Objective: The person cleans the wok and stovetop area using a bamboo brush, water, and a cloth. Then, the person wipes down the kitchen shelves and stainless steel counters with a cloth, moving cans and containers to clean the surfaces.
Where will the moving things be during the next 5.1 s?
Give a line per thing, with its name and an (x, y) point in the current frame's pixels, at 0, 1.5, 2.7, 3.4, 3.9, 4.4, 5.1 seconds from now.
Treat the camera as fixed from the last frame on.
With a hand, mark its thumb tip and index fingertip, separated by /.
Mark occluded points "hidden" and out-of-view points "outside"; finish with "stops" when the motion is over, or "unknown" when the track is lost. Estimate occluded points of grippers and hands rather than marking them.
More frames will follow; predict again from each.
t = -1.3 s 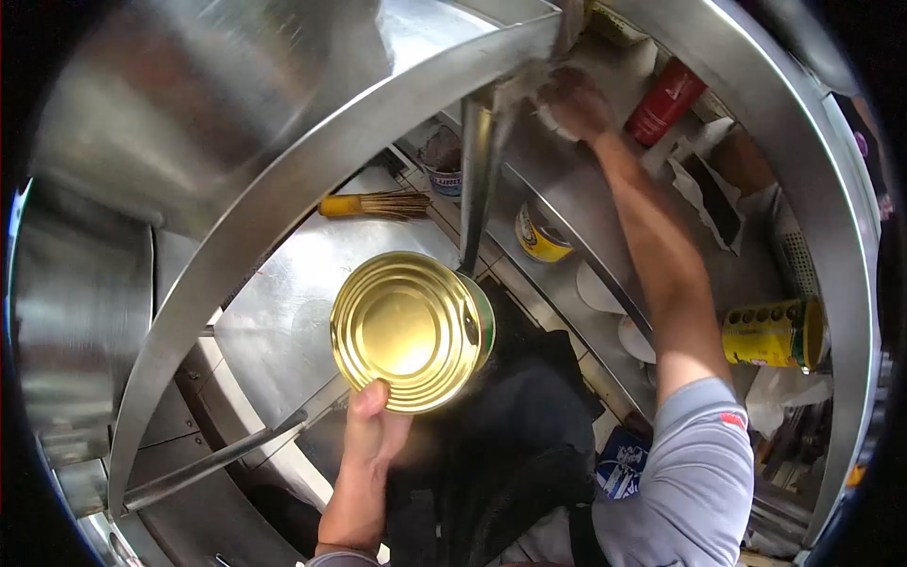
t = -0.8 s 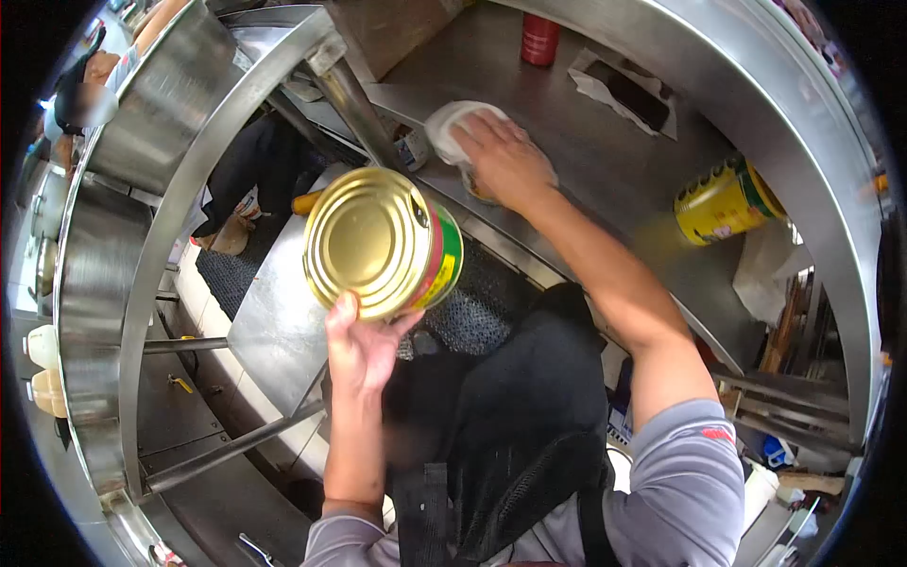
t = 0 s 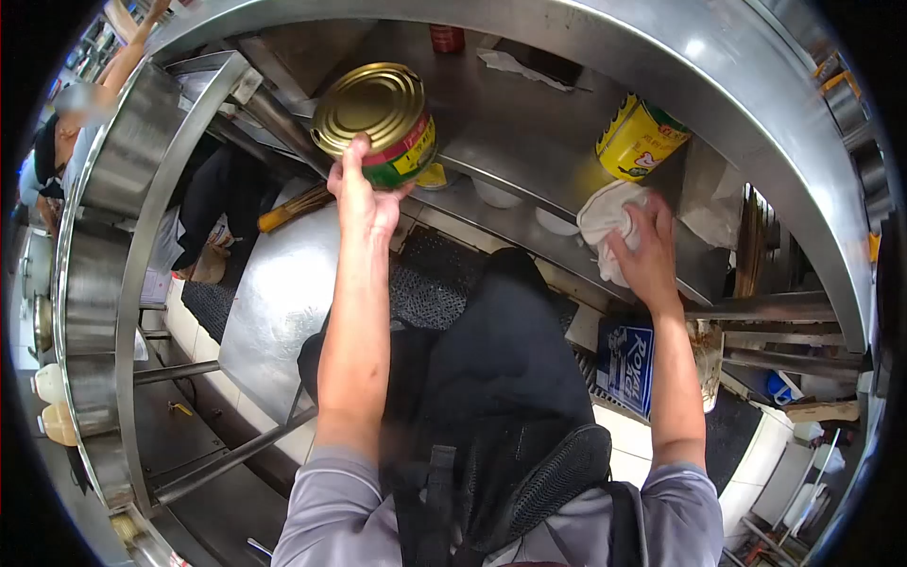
large green can with gold lid: (376, 125) (355, 67) (362, 69) stops
white wiping cloth: (612, 227) (447, 103) (572, 151) (616, 126) hidden hidden hidden
translucent plastic bag: (711, 198) (711, 198) (711, 198) (711, 198) hidden hidden (667, 162)
left hand: (362, 138)/(361, 137) (378, 80)/(316, 85) (509, 230)/(507, 204) (581, 189)/(590, 173) (676, 188)/(668, 168) (680, 161)/(675, 147) (627, 117)/(636, 88)
right hand: (616, 234)/(632, 202) (440, 98)/(452, 74) (553, 133)/(588, 119) (604, 102)/(609, 103) (629, 153)/(642, 149) (637, 139)/(650, 135) (707, 146)/(716, 147)

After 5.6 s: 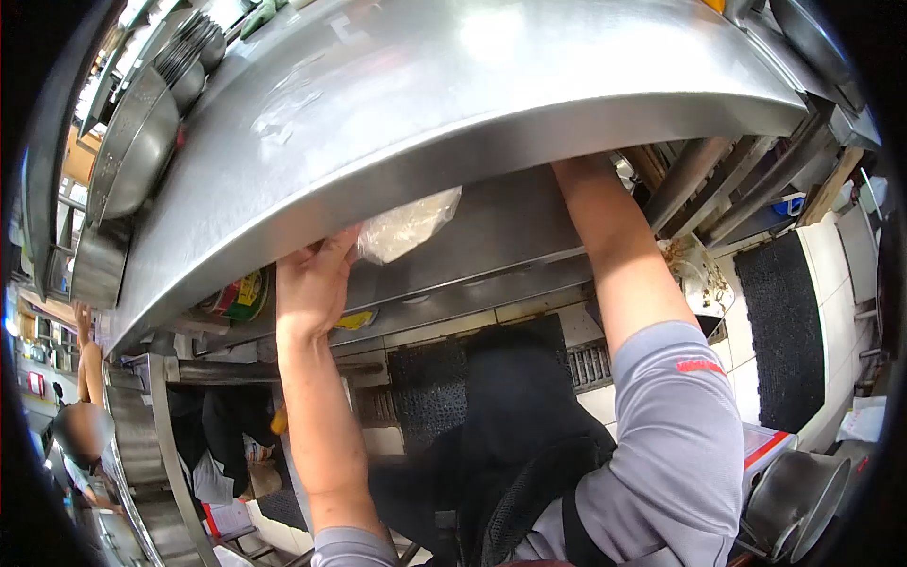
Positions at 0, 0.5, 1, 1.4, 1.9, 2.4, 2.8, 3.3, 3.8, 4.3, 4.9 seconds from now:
white wiping cloth: hidden hidden (574, 189) (439, 281) (560, 226) (408, 266) (512, 240) (290, 323) (314, 330) (354, 422) (329, 430)
translucent plastic bag: (408, 225) (420, 221) (452, 184) (481, 157) (467, 168) (572, 162) (550, 155) (550, 155) (550, 155) (550, 155) hidden
left hand: (347, 222)/(339, 190) (360, 218)/(347, 185) (404, 178)/(399, 163) (429, 150)/(416, 134) (422, 167)/(415, 146) (557, 165)/(544, 169) (452, 296)/(414, 246) (347, 457)/(331, 444) (359, 532)/(350, 526) (380, 560)/(368, 549) outside
right hand: (529, 105)/(541, 91) (520, 106)/(531, 89) (568, 181)/(594, 156) (382, 288)/(384, 239) (560, 264)/(556, 212) (421, 293)/(405, 250) (516, 275)/(494, 224) (288, 334)/(265, 326) (319, 330)/(296, 341) (335, 422)/(331, 418) (324, 439)/(310, 426)

